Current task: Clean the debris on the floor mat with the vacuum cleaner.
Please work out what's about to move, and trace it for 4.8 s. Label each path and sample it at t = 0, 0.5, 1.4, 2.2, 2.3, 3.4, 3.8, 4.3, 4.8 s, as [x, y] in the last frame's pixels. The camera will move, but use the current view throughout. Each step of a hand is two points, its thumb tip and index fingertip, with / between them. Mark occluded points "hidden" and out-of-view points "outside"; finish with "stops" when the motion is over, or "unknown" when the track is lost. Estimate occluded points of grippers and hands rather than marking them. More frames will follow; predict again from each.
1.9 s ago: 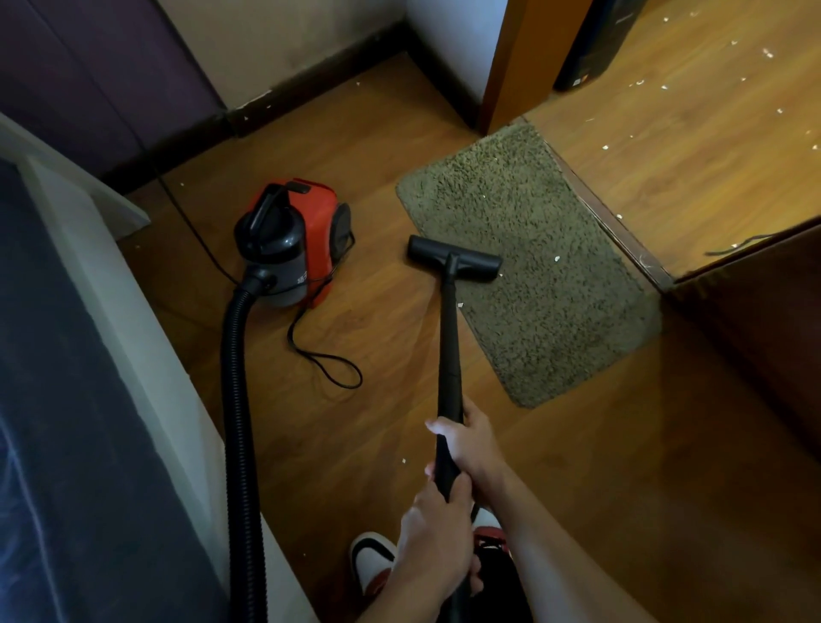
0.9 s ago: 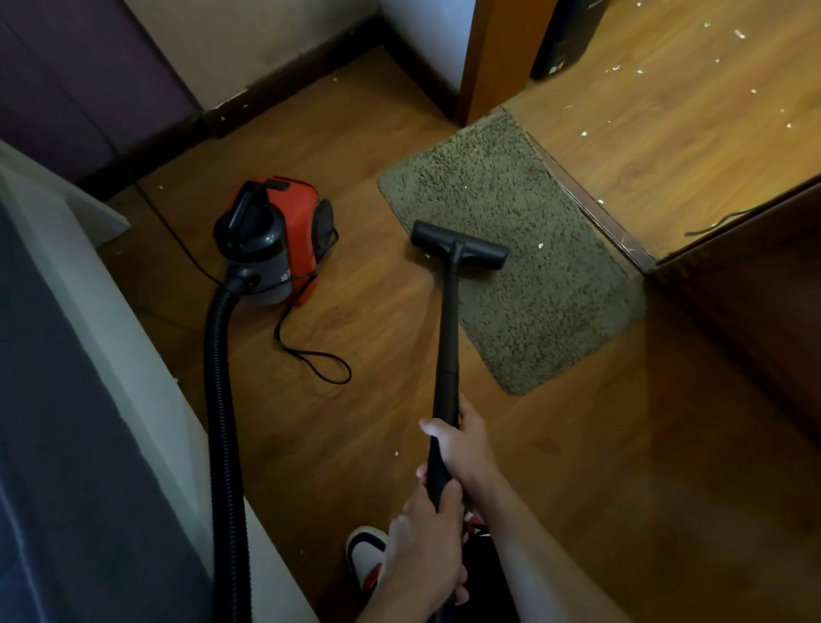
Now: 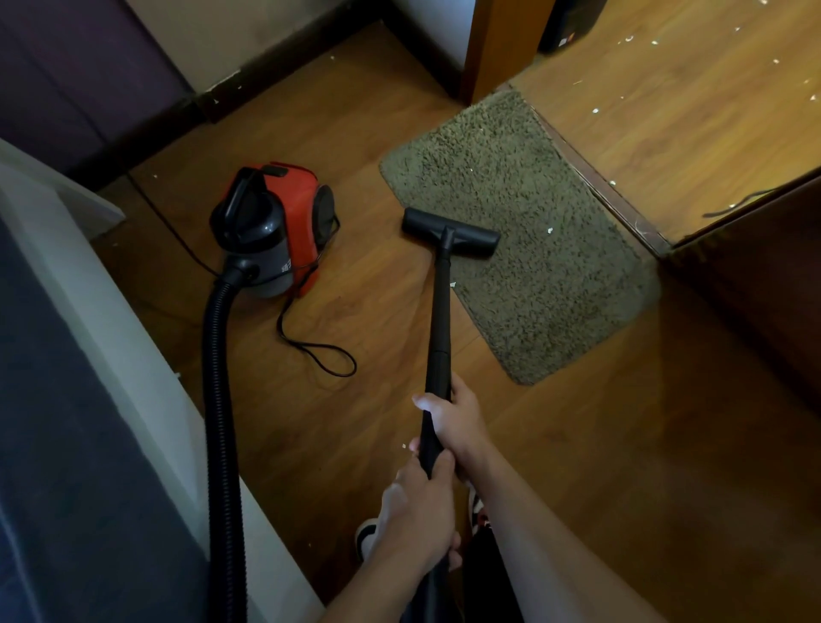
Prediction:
black vacuum wand with floor nozzle: [439, 362] [450, 335] [430, 436] [448, 422] [438, 429] [481, 361] [530, 328] [576, 288] [496, 341]
left hand: [435, 449]/[433, 470] [459, 398]/[456, 422] [412, 545]/[408, 548] [421, 532]/[411, 523] [415, 537]/[400, 524] [481, 441]/[480, 462] [528, 389]/[516, 414] [583, 341]/[569, 370] [482, 417]/[477, 439]
right hand: [414, 395]/[422, 384] [427, 355]/[435, 345] [398, 475]/[411, 451] [412, 465]/[432, 434] [405, 470]/[428, 436] [454, 384]/[460, 373] [500, 345]/[505, 339] [548, 302]/[550, 301] [460, 366]/[470, 357]

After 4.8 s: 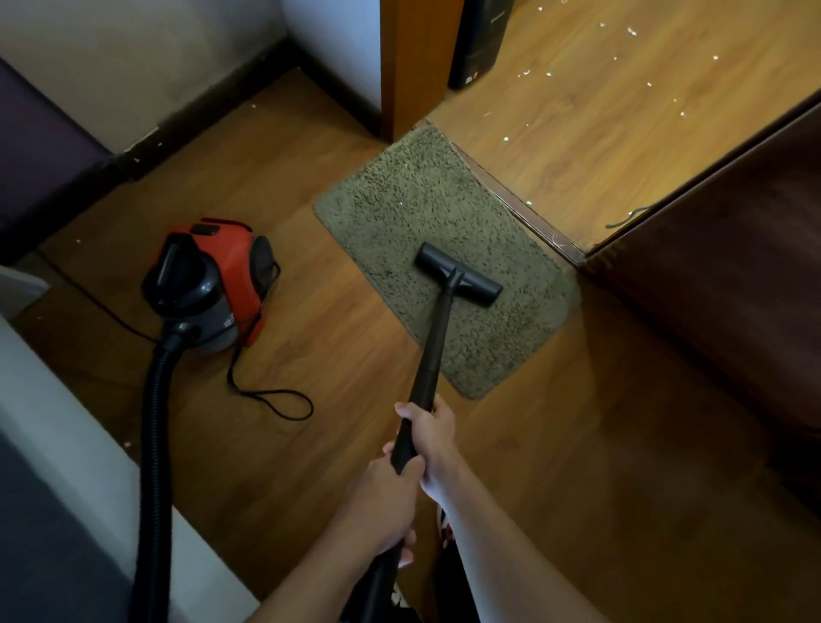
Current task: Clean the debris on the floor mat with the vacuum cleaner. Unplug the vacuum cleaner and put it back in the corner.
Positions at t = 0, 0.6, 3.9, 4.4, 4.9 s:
black vacuum wand with floor nozzle: [425, 383] [396, 295] hidden hidden [116, 93]
left hand: [415, 459]/[415, 478] [399, 348]/[399, 362] [230, 216]/[208, 212] [175, 107]/[164, 115] outside
right hand: [396, 409]/[407, 397] [374, 318]/[384, 313] unknown

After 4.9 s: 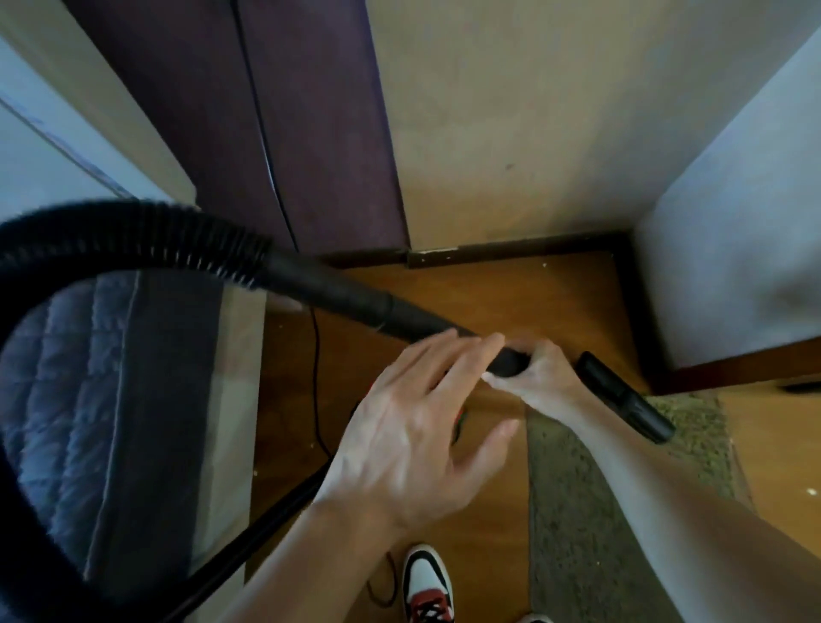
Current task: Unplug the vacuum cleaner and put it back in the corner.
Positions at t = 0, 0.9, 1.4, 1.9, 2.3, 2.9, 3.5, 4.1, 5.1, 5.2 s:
red canister vacuum cleaner: [408, 399] [408, 399] [408, 399] [408, 399] [408, 399] [408, 399] [408, 399] [395, 410] [329, 353] [282, 337]
black vacuum wand with floor nozzle: [468, 344] [391, 135] [401, 90] [414, 70] [403, 91] [388, 141] [363, 239] [383, 262] [365, 3] outside
black power plug with cord: hidden hidden outside outside outside [328, 209] [359, 363] [385, 385] [287, 280] [202, 237]
left hand: [505, 415]/[490, 336] [334, 145]/[300, 125] [301, 85]/[233, 43] outside outside [337, 207]/[327, 181] [372, 364]/[370, 372] [399, 387]/[395, 391] [315, 317]/[294, 315] [249, 287]/[227, 289]
right hand: [483, 380]/[483, 369] [411, 198]/[421, 190] [392, 144]/[399, 134] [408, 136]/[417, 147] [398, 149]/[406, 156] [394, 200]/[408, 205] [372, 284]/[382, 280] [380, 292]/[399, 295] [349, 102]/[405, 130] outside

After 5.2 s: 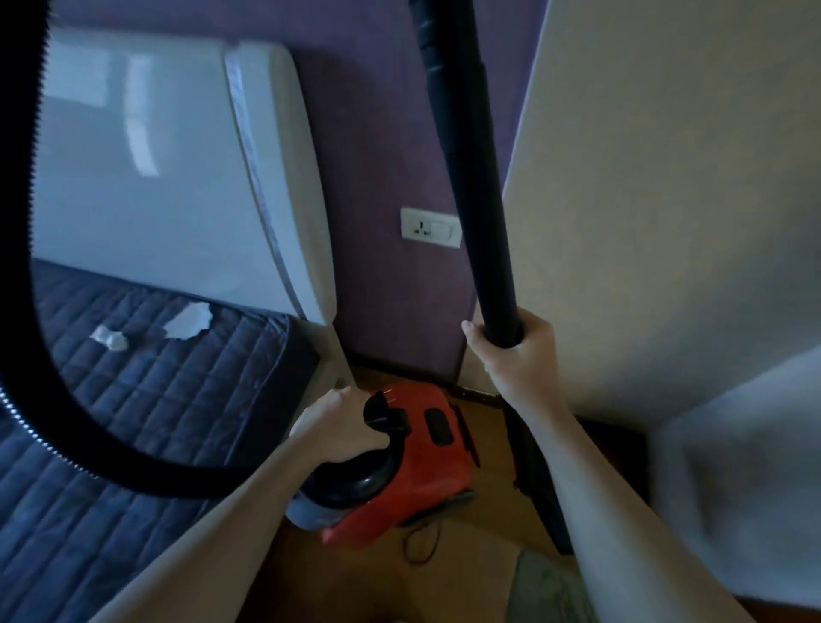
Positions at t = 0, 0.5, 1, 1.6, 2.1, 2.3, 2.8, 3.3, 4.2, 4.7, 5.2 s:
red canister vacuum cleaner: [382, 462] [129, 480] outside hidden hidden hidden hidden hidden hidden hidden hidden
black vacuum wand with floor nozzle: [494, 283] outside hidden hidden hidden hidden hidden hidden hidden hidden hidden
black power plug with cord: [377, 409] [25, 271] outside hidden hidden hidden hidden hidden hidden hidden hidden
left hand: [386, 438]/[371, 431] [142, 363]/[81, 372] outside unknown
right hand: [466, 324]/[493, 349] [317, 59]/[362, 62] unknown

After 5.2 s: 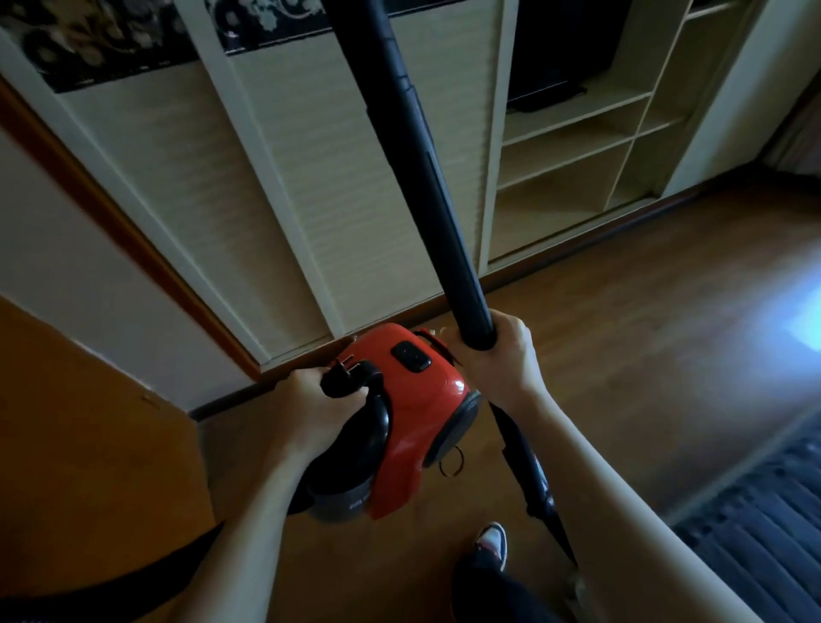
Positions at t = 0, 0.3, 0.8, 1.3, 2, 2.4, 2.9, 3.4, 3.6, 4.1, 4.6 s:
red canister vacuum cleaner: [389, 421] [464, 303] [528, 218] [574, 157] [724, 129] [802, 110] outside outside outside outside outside
black vacuum wand with floor nozzle: [463, 293] [530, 205] [599, 149] [675, 101] outside outside outside outside outside outside outside
black power plug with cord: [340, 379] [432, 269] [509, 190] [567, 136] [725, 105] [799, 84] outside outside outside outside outside
left hand: [362, 390]/[345, 412] [446, 282]/[426, 295] [521, 201]/[509, 203] [577, 144]/[558, 147] [734, 118]/[711, 115] [808, 98]/[791, 93] outside outside outside outside outside
right hand: [444, 337]/[465, 355] [512, 235]/[530, 244] [578, 183]/[585, 178] [646, 121]/[655, 132] outside outside outside outside outside outside outside

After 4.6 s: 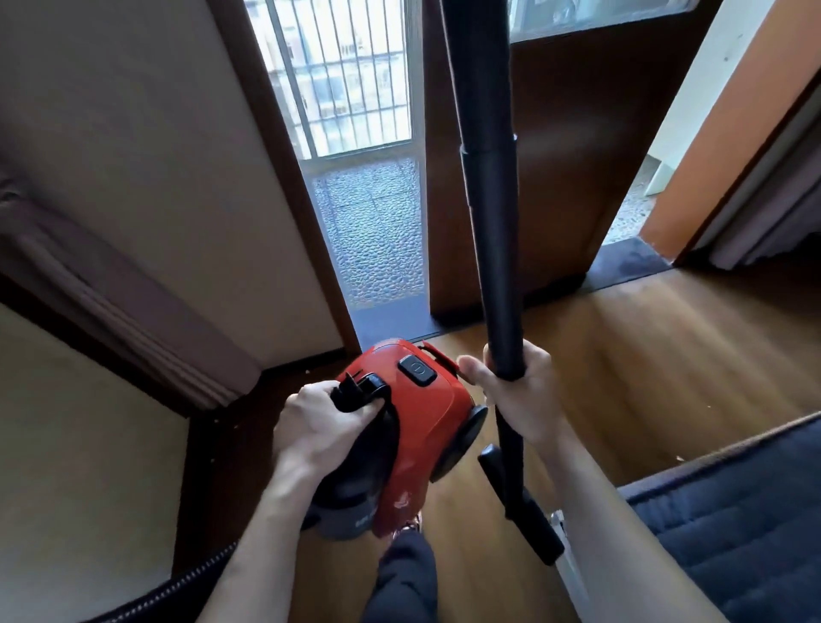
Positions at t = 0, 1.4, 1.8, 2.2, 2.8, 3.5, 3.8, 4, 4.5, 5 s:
red canister vacuum cleaner: [394, 437] [594, 177] [673, 167] [739, 149] outside outside outside outside outside outside
black vacuum wand with floor nozzle: [503, 315] [742, 151] outside outside outside outside outside outside outside outside
black power plug with cord: [350, 393] [584, 154] [666, 142] [736, 128] outside outside outside outside outside outside
left hand: [386, 398]/[357, 418] [596, 165]/[577, 166] [680, 149]/[659, 153] [746, 134]/[726, 136] outside outside outside outside outside outside
right hand: [464, 361]/[492, 374] [698, 164]/[703, 189] [778, 154]/[779, 180] outside outside outside outside outside outside outside

